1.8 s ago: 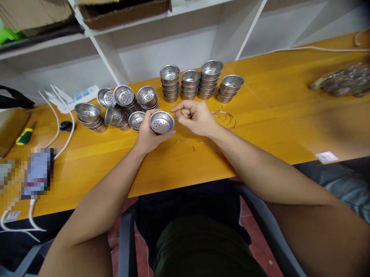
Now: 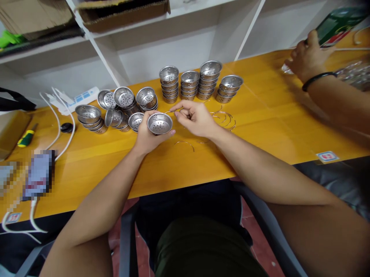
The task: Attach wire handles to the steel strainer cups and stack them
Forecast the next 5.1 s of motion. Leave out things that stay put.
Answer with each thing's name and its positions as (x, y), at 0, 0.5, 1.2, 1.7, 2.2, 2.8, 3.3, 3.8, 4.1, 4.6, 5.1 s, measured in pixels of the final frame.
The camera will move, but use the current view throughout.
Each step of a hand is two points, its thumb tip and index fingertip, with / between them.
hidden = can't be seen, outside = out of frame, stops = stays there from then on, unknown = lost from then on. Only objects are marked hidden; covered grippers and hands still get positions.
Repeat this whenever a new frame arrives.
thin curved wire handle: (171, 112) (175, 111) (175, 113) (174, 113) (174, 112) (173, 113) (174, 112) (172, 113) (173, 113) (174, 116) (172, 124)
left hand: (176, 134)/(159, 115) (172, 131)/(159, 109) (176, 135)/(161, 113) (176, 135)/(160, 113) (177, 136)/(163, 113) (178, 139)/(165, 116) (176, 137)/(164, 113) (179, 139)/(163, 114) (180, 139)/(163, 114) (182, 140)/(164, 116) (174, 130)/(165, 118)
right hand: (172, 117)/(170, 115) (173, 117)/(171, 116) (173, 119)/(170, 119) (173, 120)/(170, 119) (175, 118)/(171, 118) (174, 119)/(169, 119) (175, 118)/(170, 117) (173, 119)/(167, 117) (171, 119)/(166, 116) (170, 124)/(169, 121) (172, 131)/(172, 127)

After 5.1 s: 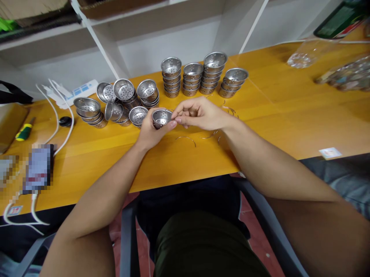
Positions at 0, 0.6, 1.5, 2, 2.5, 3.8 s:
perforated steel strainer cup: (162, 119) (166, 121) (161, 117) (178, 103) (161, 119) (156, 111)
left hand: (176, 125)/(166, 112) (181, 133)/(167, 111) (177, 127)/(161, 106) (178, 130)/(170, 127) (183, 139)/(172, 141) (182, 140)/(179, 139)
right hand: (174, 125)/(173, 121) (172, 135)/(174, 126) (169, 131)/(162, 124) (176, 113)/(178, 108) (171, 125)/(162, 113) (176, 81)/(181, 37)

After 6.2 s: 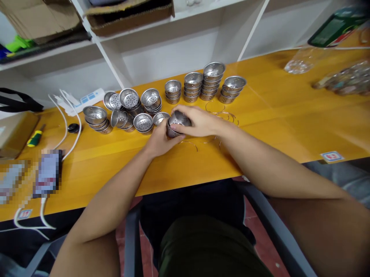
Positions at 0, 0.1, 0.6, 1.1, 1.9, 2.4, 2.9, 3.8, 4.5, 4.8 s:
perforated steel strainer cup: (174, 129) (174, 127) (171, 125) (170, 128) (168, 125) (169, 120) (168, 123) stops
perforated steel strainer cup: (180, 120) (188, 108) (186, 108) stops
thin curved wire handle: hidden hidden hidden (202, 123) (186, 97) (184, 103) (177, 112) (175, 116) (176, 127) (175, 126)
left hand: (183, 136)/(175, 122) (183, 136)/(174, 120) (180, 136)/(171, 116) (181, 137)/(171, 118) (182, 137)/(168, 115) (175, 132)/(166, 109) (178, 137)/(166, 112) (185, 138)/(170, 114) stops
right hand: (170, 128)/(170, 118) (179, 117)/(173, 101) (178, 117)/(182, 98) (210, 125)/(212, 124) (186, 104)/(189, 100) (178, 107)/(182, 102) (173, 119)/(173, 115) (173, 121)/(169, 117) (177, 135)/(179, 125) (175, 134)/(179, 125)

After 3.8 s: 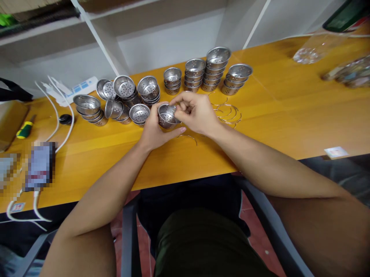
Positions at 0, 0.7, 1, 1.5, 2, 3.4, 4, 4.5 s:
perforated steel strainer cup: (168, 115) (166, 117) (167, 116) (166, 115) (160, 113) (166, 106) (163, 109) (162, 105)
thin curved wire handle: (174, 108) (175, 118) (173, 118) hidden hidden hidden hidden hidden
left hand: (184, 131)/(169, 105) (181, 130)/(170, 107) (181, 129)/(169, 106) (179, 127)/(165, 102) (179, 124)/(160, 99) (187, 143)/(177, 145) (186, 142)/(182, 141) (185, 140)/(181, 139)
right hand: (171, 113)/(167, 108) (175, 127)/(178, 116) (172, 126)/(177, 116) (171, 123)/(172, 110) (169, 127)/(166, 115) (166, 115)/(161, 99) (164, 116)/(165, 119) (175, 109)/(170, 97)

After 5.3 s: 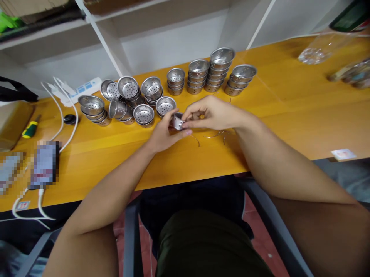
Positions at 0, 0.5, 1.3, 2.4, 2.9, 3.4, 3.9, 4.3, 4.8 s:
perforated steel strainer cup: (178, 122) (179, 121) (178, 120) (170, 113) (170, 116) stops
thin curved wire handle: hidden (203, 117) (199, 117) (192, 88) (180, 103) (178, 106) (179, 115) (176, 121) (176, 120)
left hand: (190, 134)/(181, 110) (184, 132)/(178, 110) (185, 131)/(178, 109) (180, 126)/(168, 101) (183, 129)/(168, 104) (188, 131)/(170, 106) (184, 126)/(171, 109) (185, 130)/(171, 107) (185, 129)/(170, 106)
right hand: (180, 130)/(180, 128) (209, 113)/(205, 114) (202, 116)/(199, 118) (188, 91)/(191, 92) (176, 107)/(177, 108) (170, 111)/(173, 105) (179, 127)/(181, 119) (176, 129)/(181, 118) (173, 129)/(179, 119)

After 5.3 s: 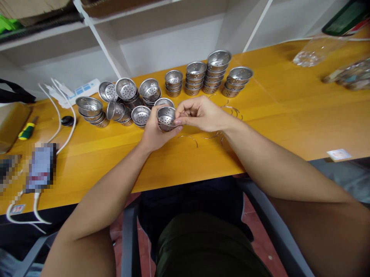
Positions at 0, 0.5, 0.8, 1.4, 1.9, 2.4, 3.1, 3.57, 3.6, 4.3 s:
perforated steel strainer cup: (164, 102) (164, 102) (164, 102) (164, 102) (166, 113) stops
perforated steel strainer cup: (167, 118) (163, 114) (165, 114) (178, 91) (173, 97) (170, 103) (166, 103) stops
short stack of steel strainer cups: (173, 82) (173, 82) (173, 82) (173, 82) (173, 82) (173, 82) (173, 82) (173, 82) (173, 82) (195, 98)
left hand: (183, 131)/(168, 108) (180, 127)/(160, 102) (181, 129)/(161, 102) (175, 128)/(173, 117) (166, 122)/(161, 109) (166, 121)/(161, 111) (186, 138)/(179, 139) (186, 141)/(182, 140) stops
right hand: (172, 132)/(178, 122) (171, 129)/(166, 120) (168, 131)/(163, 121) (176, 103)/(181, 99) (173, 108)/(177, 105) (168, 113)/(172, 107) (164, 122)/(164, 96) (173, 102)/(173, 80) (172, 102)/(171, 82) (189, 103)/(199, 102)

